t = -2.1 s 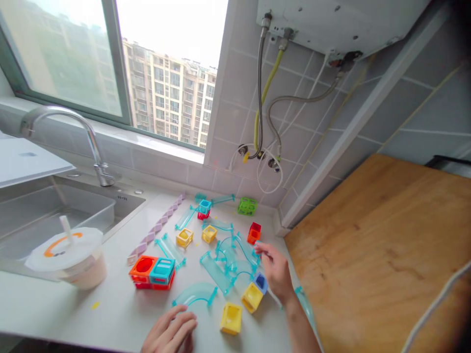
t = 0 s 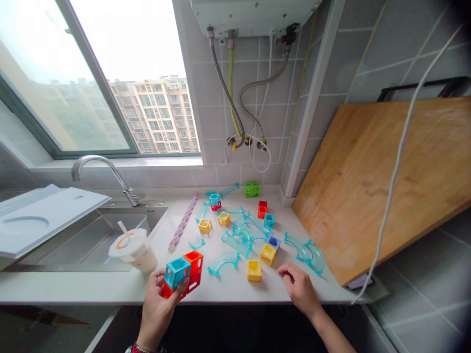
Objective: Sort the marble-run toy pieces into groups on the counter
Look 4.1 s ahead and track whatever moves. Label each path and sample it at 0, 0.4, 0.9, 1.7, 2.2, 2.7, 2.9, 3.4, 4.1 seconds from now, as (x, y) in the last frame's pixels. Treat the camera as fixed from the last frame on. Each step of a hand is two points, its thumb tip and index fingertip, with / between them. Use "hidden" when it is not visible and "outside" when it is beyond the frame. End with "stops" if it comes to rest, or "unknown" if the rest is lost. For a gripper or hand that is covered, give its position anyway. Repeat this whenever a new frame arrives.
teal slotted cube: (177, 272) (187, 266) (185, 267) (174, 276) (165, 285) (157, 288) (159, 290) (198, 284) (203, 277)
orange cube: (194, 262) (203, 261) (201, 261) (192, 268) (182, 279) (177, 279) (180, 281) (218, 280) (254, 270)
orange cube: (169, 290) (183, 287) (188, 288) (178, 298) (169, 310) (163, 314) (164, 317) (200, 315) (201, 308)
red cube: (193, 281) (203, 280) (206, 279) (196, 287) (188, 299) (183, 300) (185, 305) (221, 309) (219, 304)
left hand: (186, 279)/(172, 273) (196, 269)/(186, 268) (192, 267)/(192, 267) (179, 277)/(186, 276) (170, 285)/(179, 282) (166, 290)/(172, 289) (165, 288)/(174, 278) (204, 285)/(208, 272) (209, 282)/(203, 276)
right hand: (286, 275)/(280, 278) (288, 275)/(287, 284) (274, 276)/(274, 286) (215, 259)/(213, 265) (209, 263)/(206, 270) (202, 261)/(198, 261) (196, 264)/(193, 263) (223, 288)/(222, 266) (259, 280)/(260, 257)

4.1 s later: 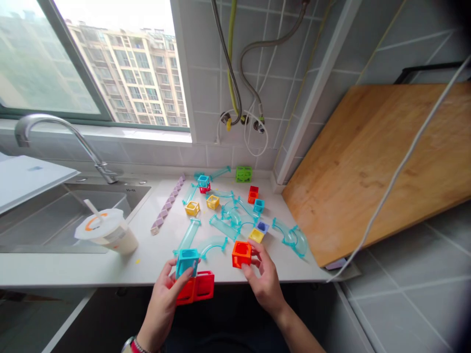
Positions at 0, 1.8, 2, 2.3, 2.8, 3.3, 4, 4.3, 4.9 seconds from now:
teal slotted cube: (187, 262) (177, 280) (154, 261) (160, 258) stops
orange cube: (241, 255) (230, 334) (232, 333) (236, 330) (231, 314) (237, 310) (276, 285) (289, 264) (268, 279)
orange cube: (185, 291) (157, 302) (139, 280) (133, 284) (121, 292) (180, 288) (195, 289) (190, 286) (203, 287)
red cube: (204, 286) (170, 312) (143, 297) (141, 298) (147, 292) (204, 283) (256, 274) (276, 258) (274, 256)
left hand: (194, 267)/(188, 259) (172, 292)/(176, 267) (151, 268)/(151, 250) (160, 263)/(156, 247) (144, 270)/(137, 259) (190, 286)/(184, 275) (207, 299)/(204, 274) (199, 293)/(196, 271) (212, 297)/(210, 271)
right hand: (246, 264)/(248, 242) (222, 337)/(219, 294) (226, 331)/(221, 298) (230, 330)/(224, 301) (228, 309)/(225, 297) (241, 315)/(226, 286) (260, 287)/(258, 269) (279, 265)/(279, 254) (275, 256)/(267, 260)

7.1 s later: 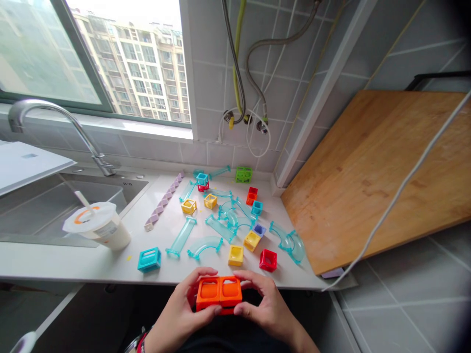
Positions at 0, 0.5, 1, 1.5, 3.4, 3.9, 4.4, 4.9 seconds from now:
orange cube: (230, 293) (242, 296) (260, 197) (267, 175) (258, 177) stops
orange cube: (209, 294) (222, 297) (259, 211) (263, 183) (256, 184) stops
red cube with round hole: (252, 192) (252, 192) (252, 192) (252, 192) (252, 192) (249, 193) (241, 190) (228, 201)
left hand: (219, 306)/(217, 276) (232, 312)/(229, 271) (209, 285)/(214, 273) (208, 266)/(201, 278) unknown
right hand: (235, 314)/(235, 276) (235, 319)/(224, 279) (264, 210)/(264, 198) (265, 180)/(269, 178) unknown

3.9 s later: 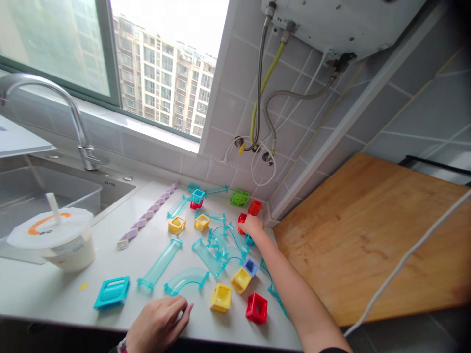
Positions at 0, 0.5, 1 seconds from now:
red cube with round hole: (243, 219) (236, 215) (227, 230)
left hand: (188, 306)/(181, 321) (185, 304)/(177, 320) (194, 298)/(191, 269)
right hand: (240, 225)/(243, 223) (243, 224)/(242, 221) (244, 248)/(239, 237)

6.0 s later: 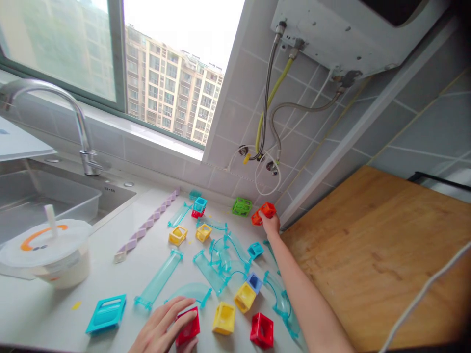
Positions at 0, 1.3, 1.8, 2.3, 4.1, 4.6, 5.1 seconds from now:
orange cube: (259, 215) (223, 347) outside (234, 340) (226, 198) stops
orange cube: (256, 221) outside outside (207, 343) (223, 205) stops
orange cube: (268, 210) (249, 340) outside (262, 341) (229, 191) stops
left hand: (188, 334)/(196, 315) outside/(232, 326) outside/(202, 310) outside/(167, 326) unknown
right hand: (261, 211)/(262, 211) outside/(235, 340) outside/(234, 328) outside/(254, 315) (241, 207)/(240, 199) stops

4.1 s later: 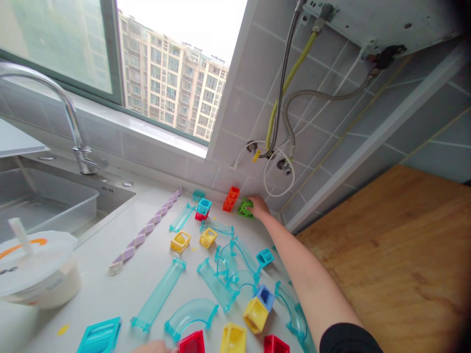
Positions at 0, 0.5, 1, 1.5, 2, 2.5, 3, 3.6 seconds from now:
red cube with round hole: (191, 344) (191, 344) (191, 344) outside outside (210, 323) (186, 337) (192, 332)
curved clear teal track: (191, 313) (191, 313) (191, 313) (191, 313) (191, 313) (204, 337) (205, 306) (227, 330)
right hand: (248, 209)/(247, 200) (249, 208)/(248, 200) (248, 208)/(249, 199) outside outside outside outside (248, 329)/(239, 311)

